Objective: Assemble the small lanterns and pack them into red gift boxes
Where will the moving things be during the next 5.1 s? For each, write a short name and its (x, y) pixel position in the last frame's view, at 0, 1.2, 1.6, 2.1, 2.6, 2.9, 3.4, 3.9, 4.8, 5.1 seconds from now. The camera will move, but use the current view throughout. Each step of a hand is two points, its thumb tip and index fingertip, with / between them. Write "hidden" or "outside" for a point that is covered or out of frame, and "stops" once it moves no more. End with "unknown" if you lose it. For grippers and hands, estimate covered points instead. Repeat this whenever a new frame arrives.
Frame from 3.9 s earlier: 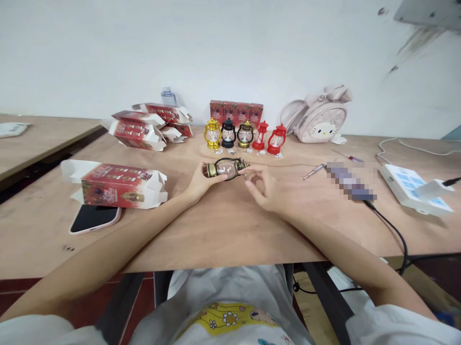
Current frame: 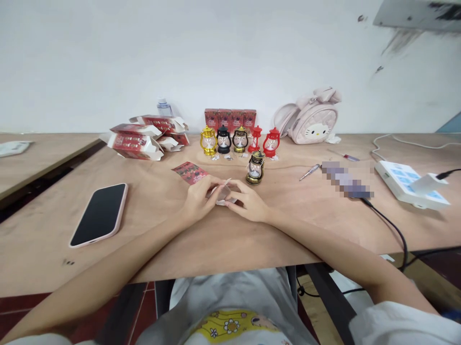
red gift box: (202, 180) (207, 180) (208, 179) (207, 179) (207, 178) (207, 179) (207, 178) (210, 179) (206, 177) (211, 176)
left hand: (222, 187)/(224, 186) (223, 197)/(230, 178) (222, 197)/(235, 187) (221, 200)/(234, 191) (226, 196)/(233, 191) (226, 197)/(231, 193) (226, 200)/(228, 198) (228, 204)/(228, 204) (224, 190)/(224, 190) (222, 188)/(226, 185)
right hand: (225, 204)/(225, 205) (234, 200)/(224, 184) (233, 199)/(224, 183) (231, 196)/(230, 190) (227, 201)/(231, 186) (225, 206)/(232, 185) (226, 205)/(230, 187) (236, 189)/(234, 191) (232, 190)/(235, 181) (232, 190)/(233, 177)

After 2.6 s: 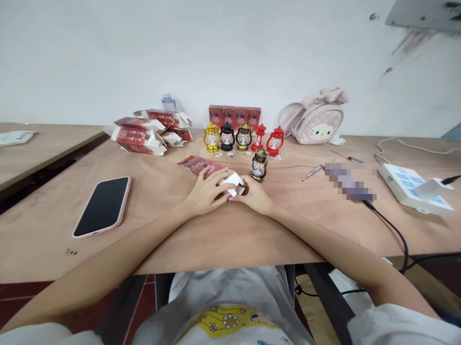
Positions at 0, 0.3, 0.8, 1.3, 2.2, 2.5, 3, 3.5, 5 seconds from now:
red gift box: (210, 174) (210, 175) (211, 174) (214, 175) (210, 173) (215, 172) (213, 176) (212, 176) (214, 184)
left hand: (229, 193)/(236, 189) (228, 194)/(233, 191) (228, 197)/(230, 195) (230, 201)/(230, 201) (227, 187)/(227, 187) (225, 185)/(229, 182) (227, 193)/(232, 185) (225, 193)/(232, 190) (229, 200)/(236, 192)
right hand: (229, 198)/(233, 183) (227, 203)/(234, 183) (228, 202)/(232, 184) (238, 187)/(236, 188) (234, 187)/(238, 178) (235, 188)/(236, 174) (236, 186)/(232, 188) (237, 190)/(234, 182) (234, 202)/(228, 176)

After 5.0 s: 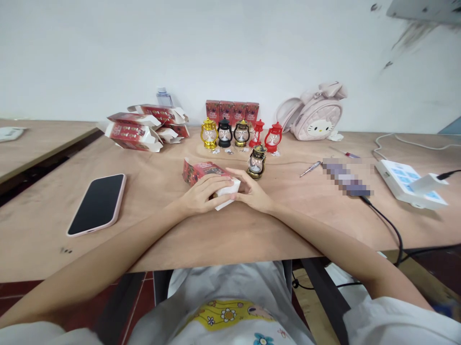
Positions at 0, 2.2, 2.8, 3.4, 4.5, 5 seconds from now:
bronze mini lantern: (256, 161) (260, 154) (239, 132) (227, 136) hidden (231, 167)
red gift box: (211, 180) (221, 165) (225, 170) (225, 171) (228, 175) (229, 182)
left hand: (226, 197)/(233, 188) (226, 179)/(205, 144) (230, 181)/(208, 152) (228, 180)/(209, 155) (229, 186)/(208, 148) (225, 191)/(220, 163)
right hand: (231, 199)/(225, 172) (259, 159)/(280, 134) (237, 125)/(257, 99) (218, 148)/(226, 117) (230, 158)/(228, 161) (237, 150)/(226, 103)

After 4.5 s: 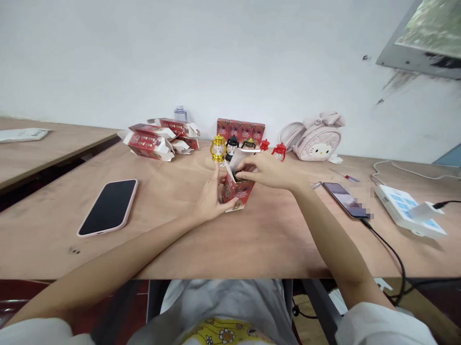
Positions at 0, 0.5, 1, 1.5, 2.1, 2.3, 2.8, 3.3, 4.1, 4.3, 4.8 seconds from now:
red gift box: (237, 189) (237, 195) (235, 198) (236, 198) (235, 195) (235, 192) (235, 191) (274, 112) (269, 134) stops
left hand: (237, 199)/(220, 162) (233, 203)/(231, 176) (233, 206)/(230, 165) (232, 204)/(228, 173) (233, 204)/(224, 168) (234, 201)/(230, 171) (237, 209)/(236, 187) (236, 211)/(239, 195) stops
right hand: (240, 173)/(238, 176) (248, 166)/(242, 127) (241, 176)/(233, 145) (247, 174)/(232, 172) (246, 187)/(232, 178) (240, 202)/(233, 179) (239, 198)/(231, 179) (274, 126)/(284, 98) (272, 134)/(281, 123) (278, 130)/(288, 116) (273, 154)/(278, 151)

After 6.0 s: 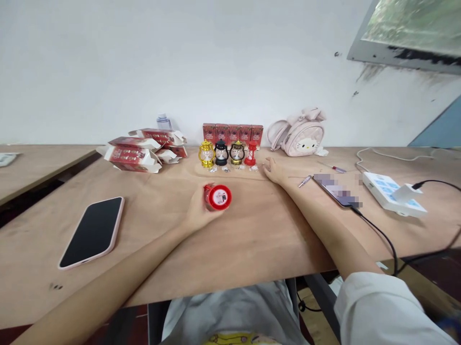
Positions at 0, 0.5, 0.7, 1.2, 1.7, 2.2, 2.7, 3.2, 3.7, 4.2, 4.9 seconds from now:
red mini lantern with handle: (218, 197) (222, 200) (220, 199) (219, 197) (221, 199) (221, 200) (223, 202) (223, 202) (223, 202) (224, 203) (226, 207)
small silver button batteries: hidden hidden hidden (246, 195) (246, 199) (247, 199) hidden hidden hidden hidden (234, 211)
left hand: (226, 206)/(215, 185) (228, 211)/(219, 187) (227, 209)/(217, 186) (222, 207)/(217, 185) (224, 209)/(220, 188) (225, 210)/(220, 190) (226, 211)/(221, 193) (227, 211)/(221, 193) (226, 211)/(220, 193) (228, 212)/(222, 193) (230, 214)/(226, 197)
right hand: (265, 167)/(265, 160) (267, 177)/(263, 176) (258, 190)/(252, 185) (252, 198)/(240, 195) (249, 198)/(242, 198) (252, 195)/(247, 199) (248, 197)/(239, 198) (243, 203)/(237, 207) (243, 205)/(236, 211) (239, 210)/(240, 213) (235, 213)/(231, 215)

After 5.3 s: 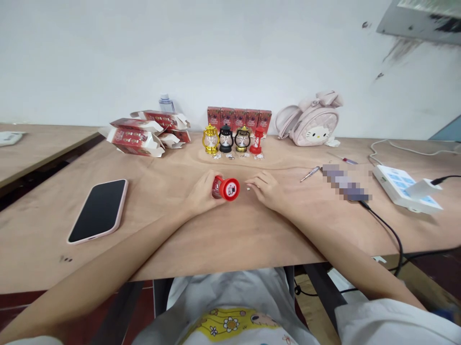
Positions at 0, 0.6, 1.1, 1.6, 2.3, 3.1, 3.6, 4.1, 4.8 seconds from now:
small silver button batteries: (240, 196) (246, 193) hidden hidden (236, 196) (253, 191) (261, 188) (261, 188) (248, 191)
right hand: (250, 185)/(245, 188) (248, 192)/(249, 194) (245, 193)/(249, 196) (244, 193)/(246, 195) (239, 200)/(234, 202) (244, 194)/(243, 199) (260, 182)/(258, 183) (261, 185)/(255, 184) (253, 179)/(252, 176)

